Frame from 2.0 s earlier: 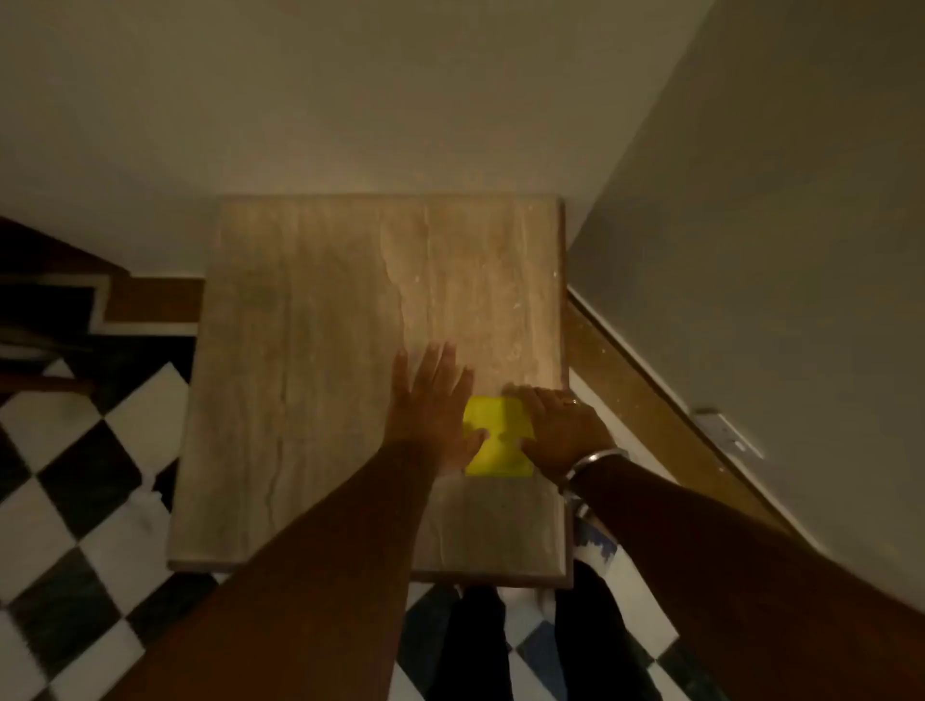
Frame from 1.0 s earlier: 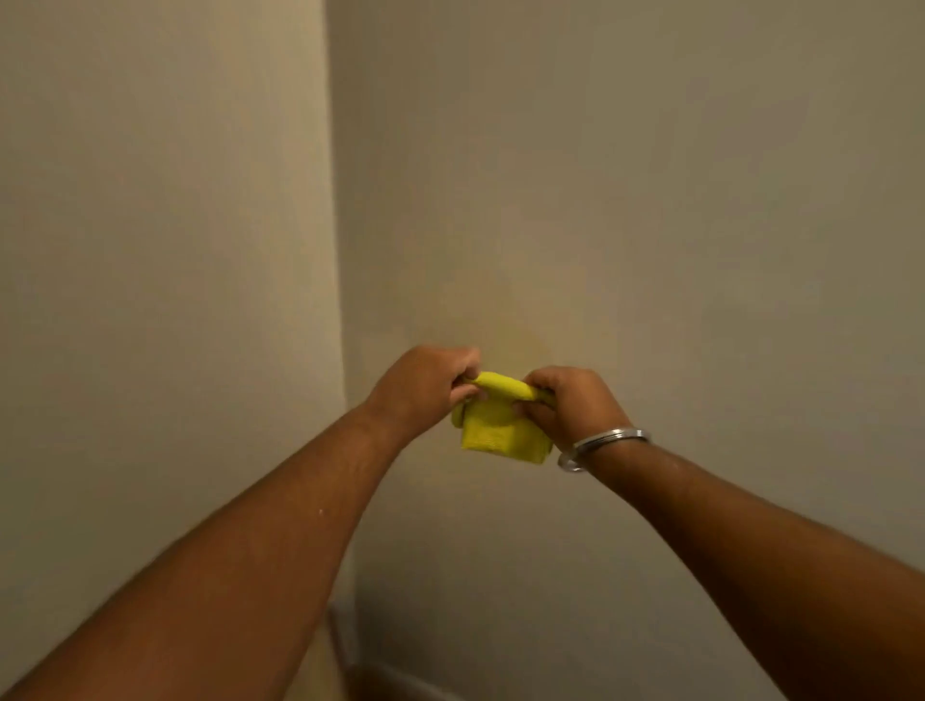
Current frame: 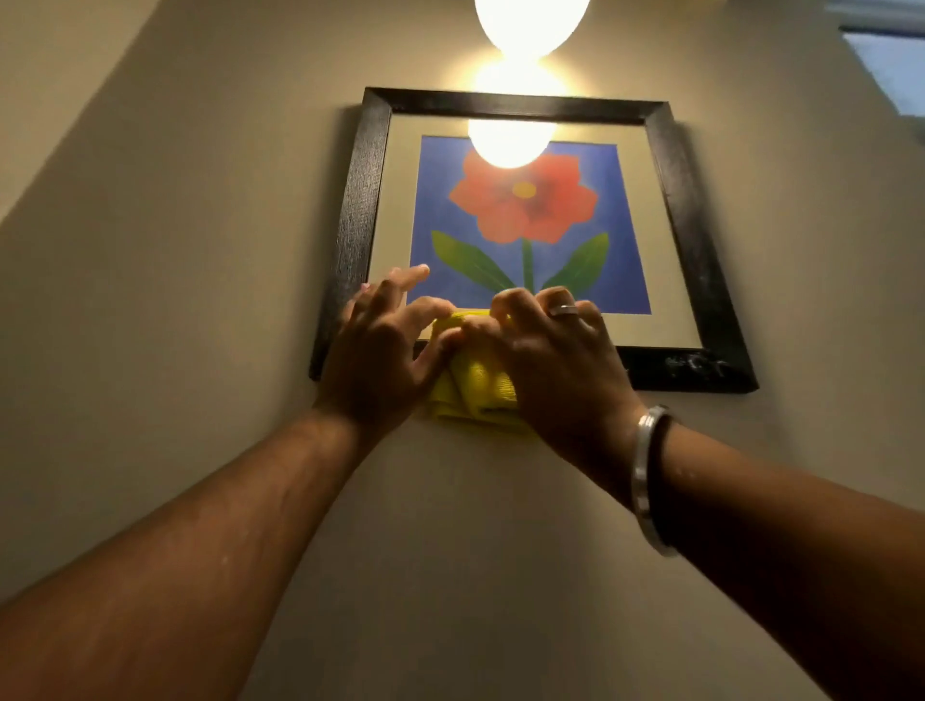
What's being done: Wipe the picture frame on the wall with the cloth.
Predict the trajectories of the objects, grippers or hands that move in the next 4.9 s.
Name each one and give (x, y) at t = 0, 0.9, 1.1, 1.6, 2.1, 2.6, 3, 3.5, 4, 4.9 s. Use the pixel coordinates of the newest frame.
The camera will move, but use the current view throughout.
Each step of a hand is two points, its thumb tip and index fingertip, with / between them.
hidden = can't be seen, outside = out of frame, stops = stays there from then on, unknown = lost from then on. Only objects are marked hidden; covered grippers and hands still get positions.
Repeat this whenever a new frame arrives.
yellow cloth: (477, 370) (502, 367) (588, 367) (647, 362) (636, 362) (656, 354) (665, 354) (586, 345) (637, 356) (680, 271)
left hand: (456, 330)/(446, 303) (406, 334)/(391, 263) (404, 334)/(397, 264) (405, 334)/(400, 265) (420, 357)/(415, 285) (434, 369)/(419, 290) (438, 368)/(418, 287) (438, 369)/(419, 289) (438, 368)/(428, 291) (445, 362)/(433, 295)
right hand: (512, 361)/(490, 321) (475, 401)/(474, 349) (563, 398)/(559, 347) (620, 387)/(616, 343) (612, 399)/(609, 339) (617, 384)/(608, 333) (627, 402)/(608, 346) (566, 371)/(557, 335) (602, 390)/(590, 337) (691, 315)/(670, 255)

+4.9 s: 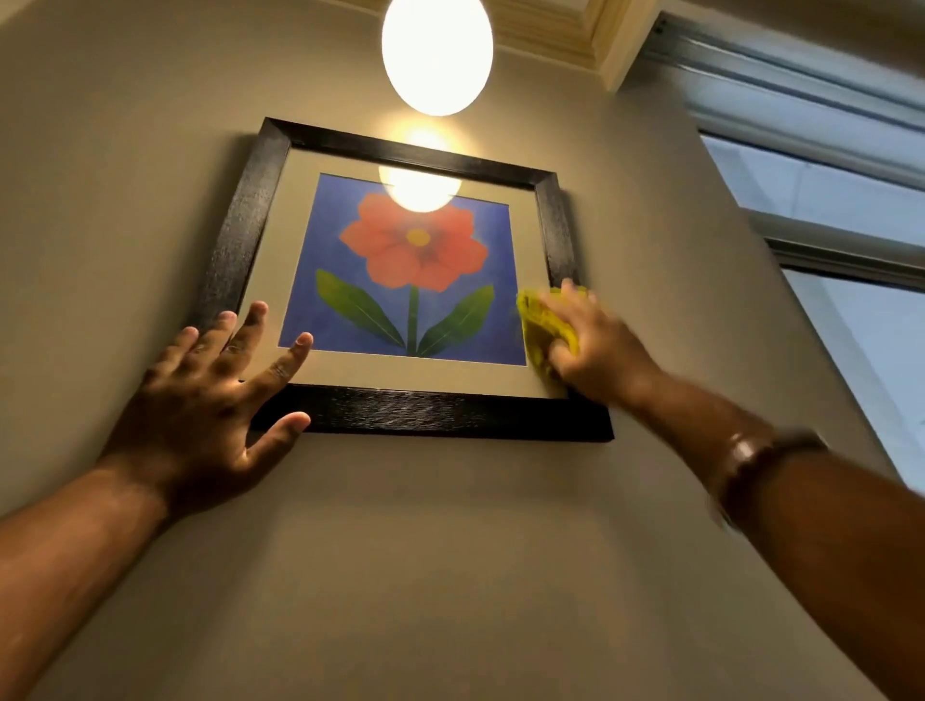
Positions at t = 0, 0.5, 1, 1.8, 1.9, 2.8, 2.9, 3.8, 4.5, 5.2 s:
yellow cloth: (551, 327) (541, 245) (561, 328) (474, 416) (415, 413) (486, 401) (399, 398) (553, 348) (578, 369) (465, 428)
left hand: (304, 408)/(303, 335) (302, 408)/(299, 329) (304, 411)/(299, 329) (304, 410)/(299, 329) (303, 411)/(297, 332) (300, 417)/(274, 323) (300, 418)/(268, 320) (304, 419)/(292, 332) (261, 407)/(275, 331) (434, 412)/(407, 354)
right hand: (557, 368)/(542, 311) (538, 263)/(553, 226) (561, 322)/(559, 273) (416, 446)/(432, 377) (359, 449)/(374, 379) (410, 422)/(430, 356) (334, 423)/(351, 362) (549, 371)/(552, 315) (578, 378)/(607, 335) (473, 411)/(455, 353)

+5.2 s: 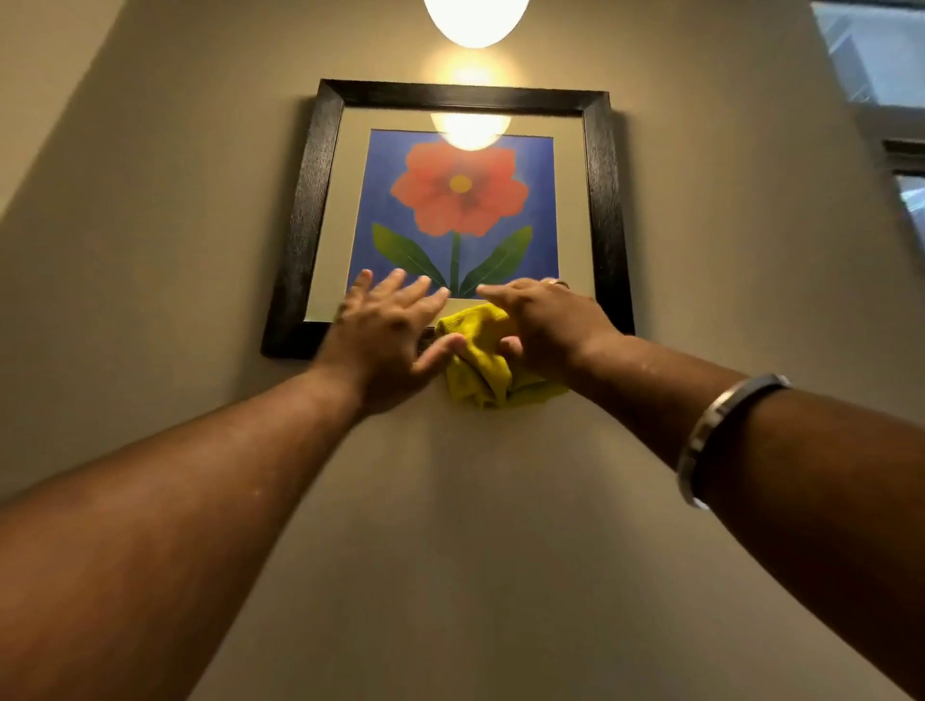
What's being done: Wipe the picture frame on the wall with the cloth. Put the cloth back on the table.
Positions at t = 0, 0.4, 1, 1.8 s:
yellow cloth: (491, 357) (463, 461) outside hidden
left hand: (461, 344)/(443, 295) (433, 447)/(427, 406) outside unknown
right hand: (498, 343)/(484, 293) (456, 436)/(468, 416) outside unknown

